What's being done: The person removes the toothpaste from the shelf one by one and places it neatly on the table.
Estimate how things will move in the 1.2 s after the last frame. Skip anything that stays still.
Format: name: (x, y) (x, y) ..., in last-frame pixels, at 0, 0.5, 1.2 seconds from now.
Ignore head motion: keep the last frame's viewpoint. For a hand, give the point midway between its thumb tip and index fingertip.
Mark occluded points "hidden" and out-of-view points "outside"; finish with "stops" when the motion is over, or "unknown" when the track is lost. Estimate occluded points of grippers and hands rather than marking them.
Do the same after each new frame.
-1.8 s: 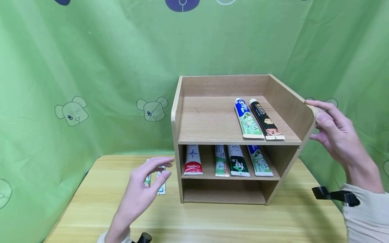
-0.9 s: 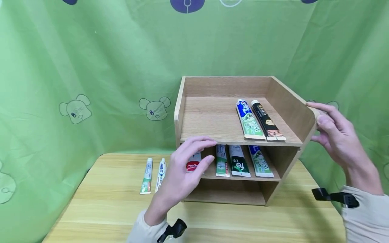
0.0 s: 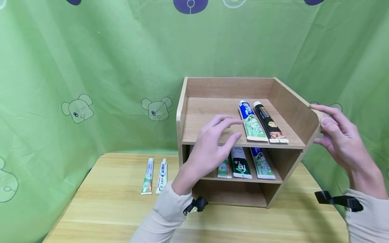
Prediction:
left hand: (250, 128) (262, 122) (269, 121)

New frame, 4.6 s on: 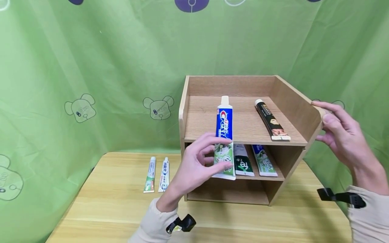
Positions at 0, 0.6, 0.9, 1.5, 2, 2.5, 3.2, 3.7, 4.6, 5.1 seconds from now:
blue and green Crest toothpaste tube: (224, 138) (210, 143) (199, 145) (173, 147) (152, 147) (140, 149) (135, 148) (132, 149) (134, 158) (136, 163)
left hand: (240, 153) (225, 159) (212, 162) (185, 164) (165, 163) (152, 160) (147, 156) (144, 153) (144, 159) (146, 163)

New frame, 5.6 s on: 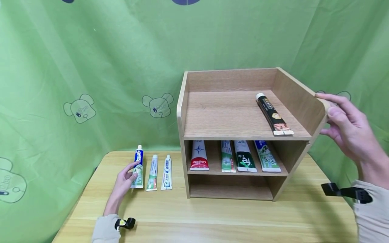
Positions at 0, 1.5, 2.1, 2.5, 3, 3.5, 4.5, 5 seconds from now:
left hand: (148, 167) (153, 172) (150, 172) (149, 169) (150, 162) (150, 157) (172, 155) (201, 153)

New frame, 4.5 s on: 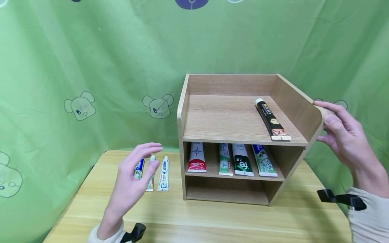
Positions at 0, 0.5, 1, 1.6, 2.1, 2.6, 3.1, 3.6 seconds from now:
left hand: (171, 155) (199, 154) (229, 148) (256, 133) (269, 125) (285, 121) (294, 121) (296, 123)

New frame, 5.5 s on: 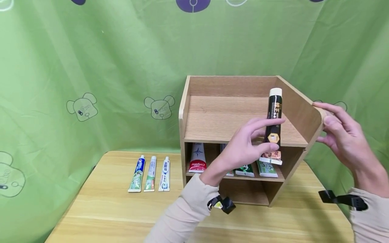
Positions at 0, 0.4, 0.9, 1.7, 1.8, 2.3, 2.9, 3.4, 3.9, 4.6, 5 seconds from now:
black and gold toothpaste tube: (274, 126) (274, 134) (268, 143) (249, 157) (248, 158) (233, 163) (217, 167) (203, 168) (184, 164) (164, 159) (152, 154)
left hand: (290, 133) (288, 142) (282, 153) (262, 168) (260, 170) (245, 173) (229, 179) (215, 180) (196, 176) (176, 171) (165, 166)

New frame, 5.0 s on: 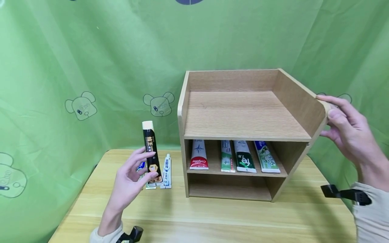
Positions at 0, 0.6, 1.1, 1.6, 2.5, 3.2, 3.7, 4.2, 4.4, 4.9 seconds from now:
black and gold toothpaste tube: (152, 153) (139, 149) (134, 150) (129, 153) (126, 163) (126, 169) stops
left hand: (165, 164) (151, 157) (144, 156) (141, 156) (137, 163) (137, 169) stops

